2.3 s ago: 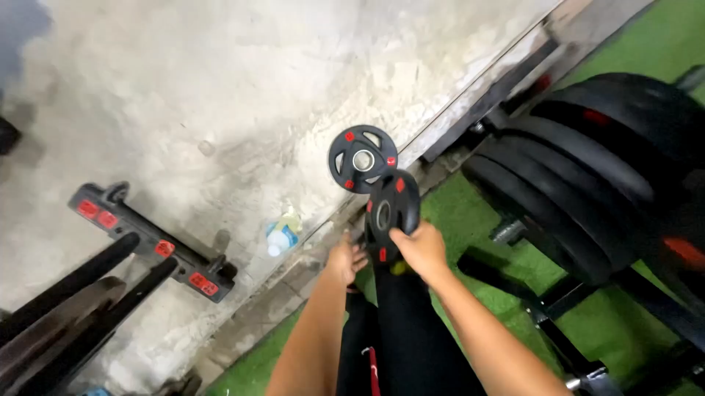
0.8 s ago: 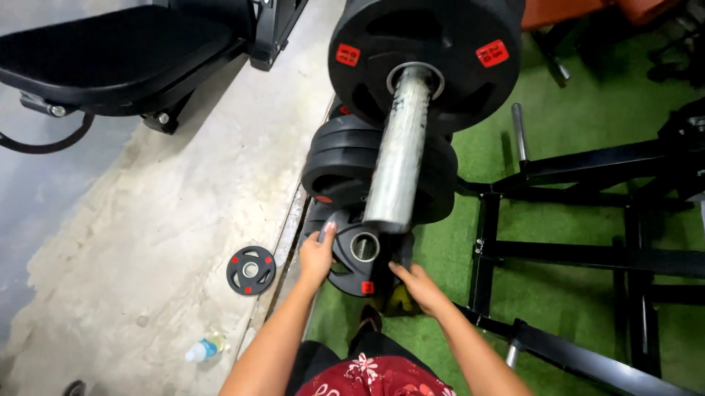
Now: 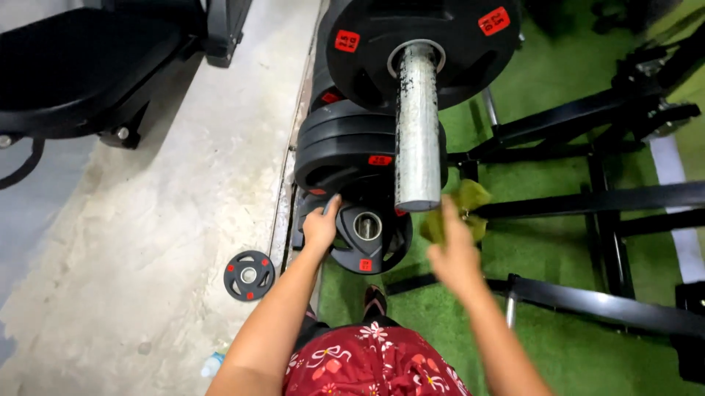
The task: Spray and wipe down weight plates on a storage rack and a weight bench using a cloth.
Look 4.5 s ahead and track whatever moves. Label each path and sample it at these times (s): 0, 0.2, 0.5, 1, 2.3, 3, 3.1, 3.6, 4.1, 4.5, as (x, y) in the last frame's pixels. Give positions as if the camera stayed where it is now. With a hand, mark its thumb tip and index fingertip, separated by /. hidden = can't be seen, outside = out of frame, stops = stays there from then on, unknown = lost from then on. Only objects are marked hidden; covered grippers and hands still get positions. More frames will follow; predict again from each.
black weight plate with red labels: (367, 229) (361, 231) (361, 233) (369, 226) (346, 230) (350, 226) (346, 224) (357, 236) (348, 226) (352, 242)
olive green cloth: (457, 215) (380, 233) (371, 222) (362, 247) (371, 229) (380, 231) (377, 225) (362, 204) (375, 213) (352, 210)
left hand: (338, 198)/(329, 219) (338, 200)/(330, 217) (340, 202)/(326, 213) (340, 198)/(329, 214) (337, 198)/(326, 214) (338, 197)/(329, 212) (330, 197)/(331, 211) (324, 194)/(331, 212) (324, 195)/(333, 210) (312, 205)/(326, 209)
right hand: (436, 247)/(448, 201) (360, 284)/(375, 240) (363, 246)/(379, 212) (374, 282)/(376, 253) (364, 260)/(370, 227) (373, 278)/(376, 262) (362, 270)/(360, 242) (355, 218)/(352, 195) (369, 262)/(367, 235) (334, 230)/(333, 202)

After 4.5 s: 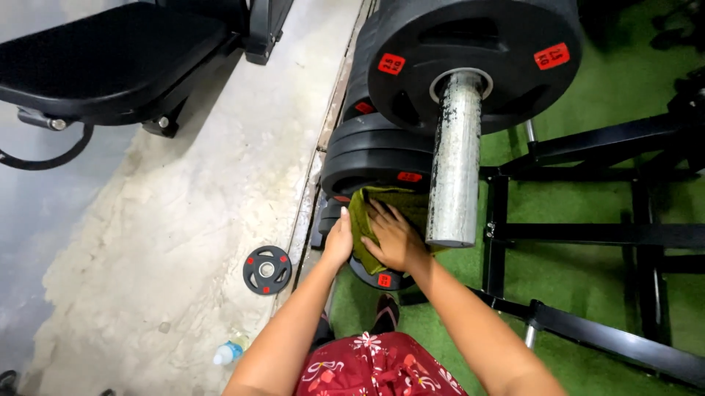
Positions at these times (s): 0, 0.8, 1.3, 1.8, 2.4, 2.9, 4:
black weight plate with red labels: (378, 253) (368, 241) (381, 247) (377, 253) (421, 258) (393, 263) (392, 269)
olive green cloth: (383, 222) (393, 258) (403, 232) (399, 227) (437, 291) (412, 321) (406, 243)
left hand: (343, 210)/(355, 215) (351, 230)/(348, 233) (352, 234)/(344, 234) (346, 243)/(339, 242) (396, 278)/(382, 270) (360, 257)/(347, 260) (375, 261)/(350, 263)
right hand: (363, 240)/(366, 211) (381, 316)/(388, 285) (405, 250)/(422, 236) (407, 226)/(413, 222) (451, 263)/(432, 264) (426, 292)/(418, 307) (400, 269)/(416, 260)

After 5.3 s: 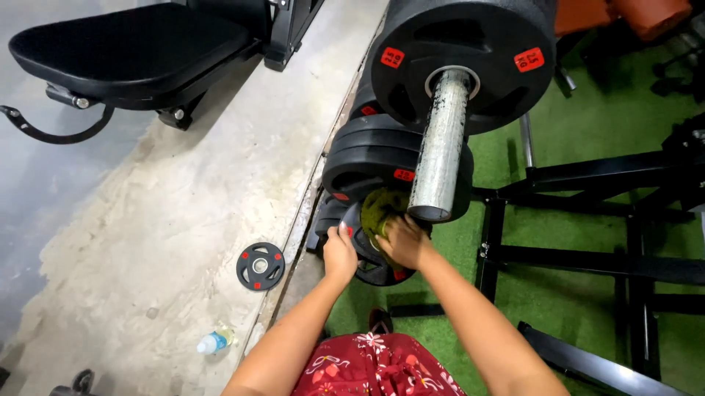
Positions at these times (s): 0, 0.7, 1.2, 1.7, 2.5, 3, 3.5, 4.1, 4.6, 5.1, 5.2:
black weight plate with red labels: (374, 242) (377, 248) (381, 243) (384, 246) (367, 244) (381, 244) (382, 248) (396, 243) (369, 267) (372, 262) (374, 260)
olive green cloth: (386, 213) (379, 208) (420, 240) (414, 237) (391, 235) (466, 242) (450, 241) (426, 239) (401, 266) stops
left hand: (343, 224)/(343, 232) (346, 230)/(346, 237) (347, 227)/(346, 238) (352, 229)/(344, 236) (335, 230)/(331, 236) (343, 230)/(346, 239) (351, 218)/(346, 222) (340, 197)/(356, 215) (339, 221)/(339, 228) (331, 223)/(340, 227) (331, 225)/(344, 228)
right hand: (380, 242)/(383, 230) (359, 229)/(365, 218) (410, 271)/(420, 261) (395, 257)/(405, 250) (366, 257)/(375, 254) (478, 232)/(471, 228) (414, 239)/(411, 239) (414, 272)/(416, 252) (409, 302)/(394, 282) (400, 302)/(389, 286) (402, 300)/(390, 284)

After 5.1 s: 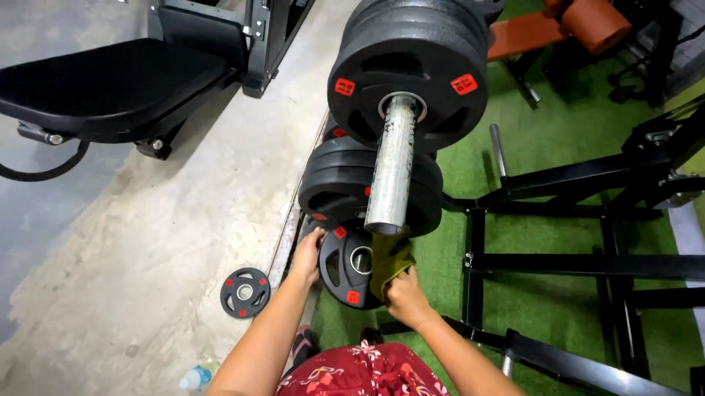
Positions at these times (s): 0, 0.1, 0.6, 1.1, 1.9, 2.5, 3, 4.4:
black weight plate with red labels: (360, 262) (362, 260) (361, 254) (365, 251) (359, 258) (364, 257) (358, 264) (349, 271)
olive green cloth: (391, 262) (391, 259) (388, 259) (402, 256) (382, 244) (396, 257) (378, 257) (371, 259)
left hand: (319, 228)/(328, 231) (319, 229)/(332, 232) (333, 226)/(335, 243) (335, 224)/(330, 239) (336, 230)/(324, 242) (335, 230)/(317, 243) (331, 237)/(314, 250) (317, 238)/(322, 255)
right hand: (389, 299)/(377, 283) (391, 296)/(379, 282) (384, 297)/(382, 284) (407, 270)/(406, 262) (368, 265)/(382, 260) (397, 294)/(389, 279) (367, 265)/(376, 253) (365, 302)/(359, 290)

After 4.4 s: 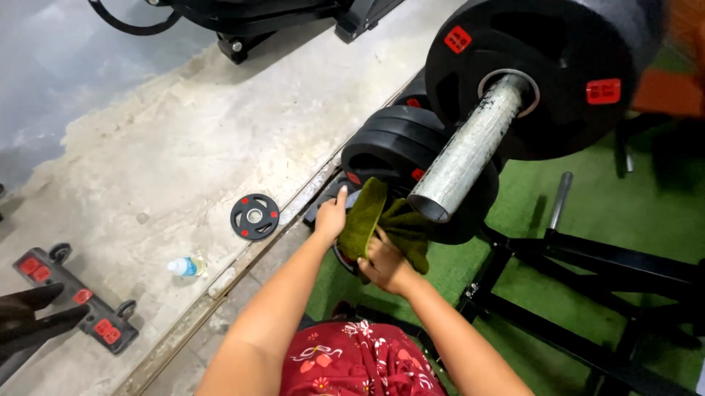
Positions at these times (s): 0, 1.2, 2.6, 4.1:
black weight plate with red labels: (359, 231) (370, 223) (377, 224) (373, 210)
olive green cloth: (383, 228) (382, 224) (394, 229) (435, 268)
left hand: (343, 187)/(342, 207) (343, 197)/(358, 200) (345, 197)/(353, 204) (338, 183)/(346, 193)
right hand: (359, 263)/(359, 250) (355, 275)/(362, 259) (391, 267)/(392, 239) (437, 259)/(444, 255)

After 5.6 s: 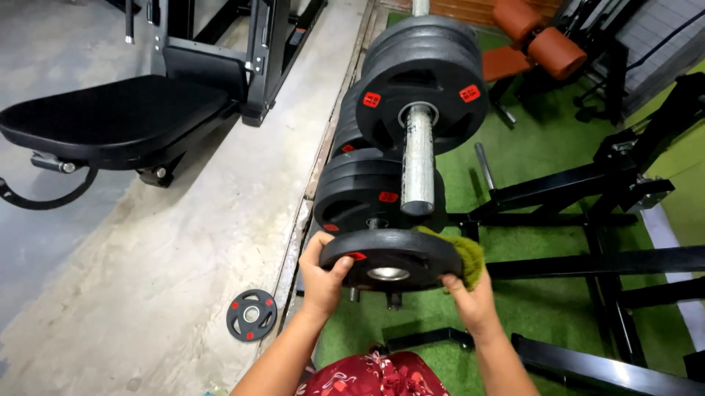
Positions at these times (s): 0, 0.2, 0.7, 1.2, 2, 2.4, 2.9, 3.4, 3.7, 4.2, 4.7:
black weight plate with red labels: (390, 262) (404, 241) (415, 187) (409, 135) (413, 114) (411, 116) (411, 116) hidden hidden hidden hidden
olive green cloth: (463, 256) (493, 238) (493, 191) (499, 142) (481, 128) (389, 236) (336, 306) (287, 387) outside outside (230, 385)
left hand: (351, 257)/(338, 254) (359, 236)/(342, 233) (379, 170)/(362, 175) (380, 124)/(310, 79) (375, 101)/(352, 63) (339, 194)/(332, 180) (302, 298)/(302, 287) outside/(249, 388) outside outside outside
right hand: (446, 275)/(452, 248) (470, 259)/(474, 226) (474, 192)/(478, 172) (461, 146)/(491, 125) (456, 124)/(471, 106) (386, 210)/(393, 187) (337, 301)/(321, 279) (292, 383)/(264, 368) outside outside (233, 380)/(210, 375)

